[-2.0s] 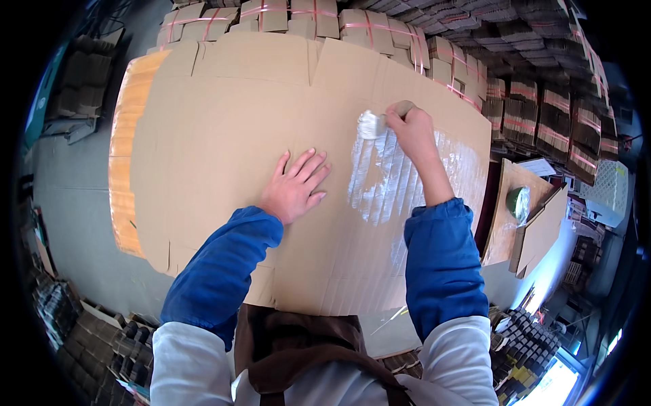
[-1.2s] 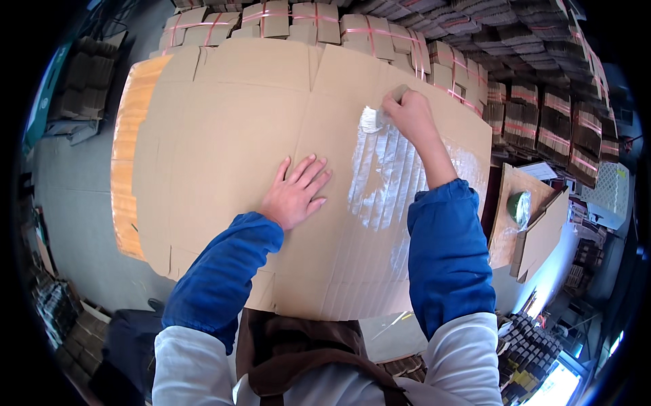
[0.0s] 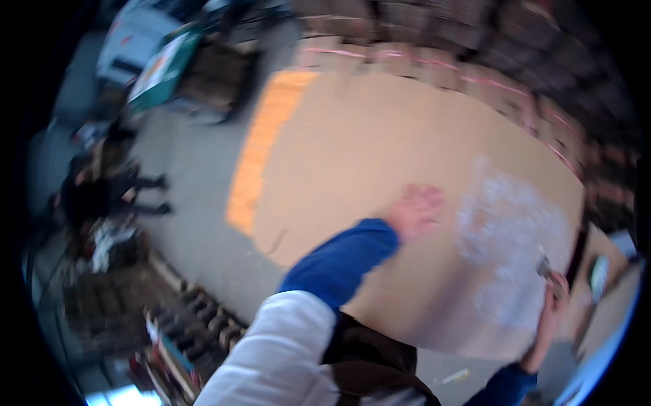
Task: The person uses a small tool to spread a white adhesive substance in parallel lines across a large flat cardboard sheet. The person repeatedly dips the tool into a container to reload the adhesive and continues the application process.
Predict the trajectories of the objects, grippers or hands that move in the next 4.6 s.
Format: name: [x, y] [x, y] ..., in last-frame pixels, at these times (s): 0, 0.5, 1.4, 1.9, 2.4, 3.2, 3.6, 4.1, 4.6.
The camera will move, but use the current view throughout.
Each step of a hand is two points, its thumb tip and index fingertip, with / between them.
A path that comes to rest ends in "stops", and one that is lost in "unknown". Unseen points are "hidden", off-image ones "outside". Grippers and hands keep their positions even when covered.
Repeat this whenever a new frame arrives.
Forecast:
small glue brush with wooden handle: [547, 272] [591, 289] [586, 268] [587, 272] [578, 275] [459, 223] [464, 207] [471, 178] [476, 161]
left hand: [433, 226]/[440, 203] [388, 207]/[400, 184] [379, 202]/[393, 179] unknown
right hand: [549, 286]/[551, 275] [594, 294]/[593, 292] [590, 266]/[587, 267] [594, 271]/[591, 269] [593, 283]/[591, 279] [469, 230]/[468, 225] [470, 211]/[471, 208] [479, 179]/[479, 176] [485, 161]/[484, 160]

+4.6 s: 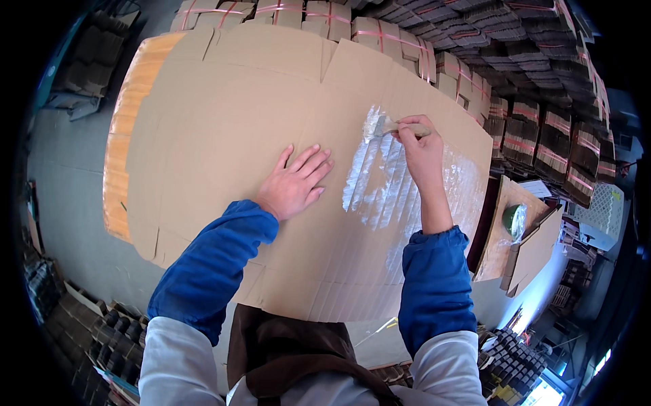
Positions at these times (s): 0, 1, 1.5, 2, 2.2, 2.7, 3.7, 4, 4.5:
small glue brush with wooden handle: [393, 126] [405, 121] [395, 151] [366, 210] [357, 227] [365, 227] [382, 174] [393, 179] [369, 240]
right hand: [404, 126]/[403, 125] [409, 116]/[412, 115] [396, 152]/[400, 151] [373, 214]/[377, 207] [366, 233]/[371, 226] [368, 235]/[374, 229] [382, 178]/[388, 173] [394, 186]/[398, 182] [369, 249]/[374, 243]

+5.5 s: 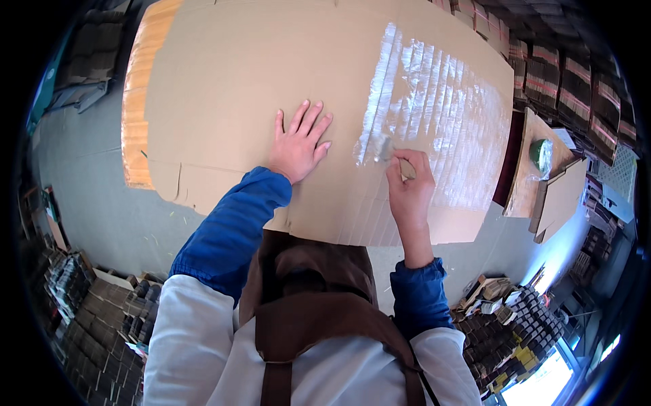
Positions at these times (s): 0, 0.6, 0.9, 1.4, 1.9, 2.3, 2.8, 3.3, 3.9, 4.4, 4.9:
small glue brush with wooden handle: [391, 153] [373, 163] [364, 178] [364, 190] [372, 194] [365, 197] [373, 209] [378, 205] [390, 173] [427, 152] [433, 175]
right hand: [387, 162]/[391, 154] [378, 172]/[384, 165] [372, 187]/[375, 181] [369, 202]/[373, 195] [366, 206]/[371, 199] [365, 218]/[366, 206] [374, 241]/[369, 230] [375, 240]/[371, 227] [395, 195]/[397, 182] [411, 167]/[416, 156] [426, 191]/[429, 180]

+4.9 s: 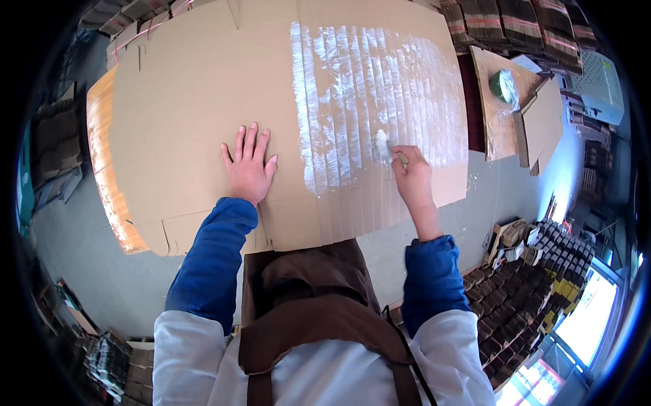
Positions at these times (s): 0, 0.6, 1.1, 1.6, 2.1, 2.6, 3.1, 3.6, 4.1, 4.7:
small glue brush with wooden handle: [390, 150] [401, 166] [394, 183] [372, 207] [373, 207] [393, 206] [421, 164] [450, 121] [477, 78] [516, 95]
left hand: [271, 157]/[265, 130] [269, 158]/[263, 133] [268, 157]/[263, 131] [270, 155]/[264, 130] [272, 156]/[265, 130] [272, 156]/[265, 129] [273, 158]/[266, 132] [275, 161]/[267, 134] [272, 163]/[265, 136] [245, 171]/[237, 144]
right hand: [389, 168]/[387, 157] [405, 188]/[399, 176] [383, 210]/[377, 194] [337, 222]/[318, 201] [337, 220]/[321, 196] [347, 220]/[343, 198] [376, 157]/[359, 129] [348, 100]/[328, 81] [473, 73]/[474, 62] [521, 94]/[520, 94]

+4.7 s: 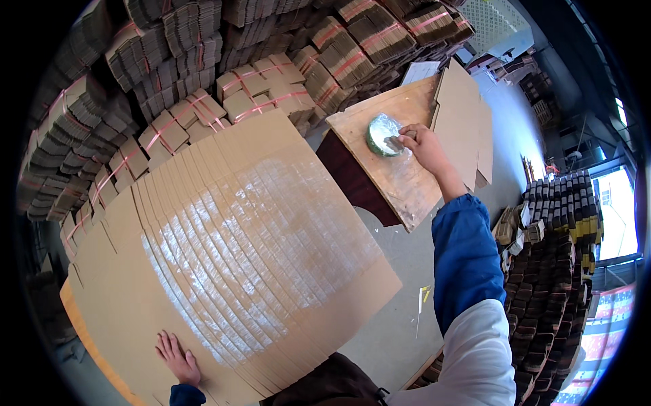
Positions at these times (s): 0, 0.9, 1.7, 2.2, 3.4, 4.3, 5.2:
small glue brush with wooden handle: [398, 141] [398, 141] [202, 250] [182, 258] [201, 311] [215, 293] [248, 302]
left hand: [187, 353]/[171, 335] [186, 354]/[169, 337] [199, 351]/[182, 333] [203, 347]/[185, 329] [202, 345]/[185, 328] unknown
right hand: [401, 137]/[403, 135] [405, 128]/[402, 130] [212, 241]/[209, 237] [184, 258]/[184, 253] [203, 312]/[201, 307] [218, 292]/[217, 287] [250, 304]/[247, 298]

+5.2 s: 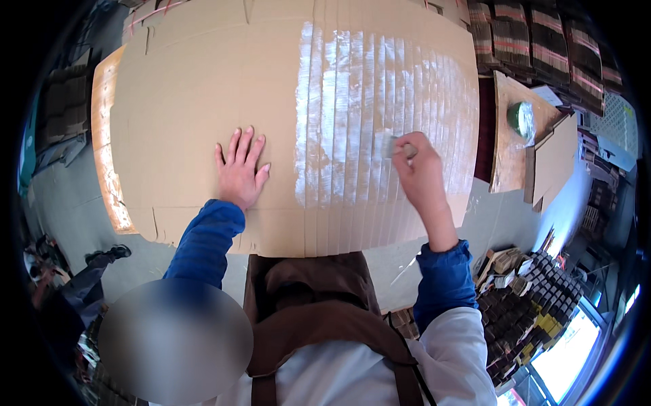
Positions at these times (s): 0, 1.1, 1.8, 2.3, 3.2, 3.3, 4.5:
small glue brush with wooden handle: [394, 147] [397, 122] [356, 138] [448, 160] [412, 201] [413, 202] [373, 195]
left hand: [263, 164]/[260, 134] [258, 164]/[255, 134] [250, 157]/[245, 129] [253, 160]/[250, 130] [257, 162]/[254, 133] [258, 162]/[255, 133] [280, 176]/[272, 156]
right hand: [394, 150]/[397, 143] [372, 155]/[372, 143] [341, 160]/[344, 151] [438, 184]/[444, 172] [411, 221]/[415, 209] [412, 222]/[416, 210] [371, 207]/[374, 198]

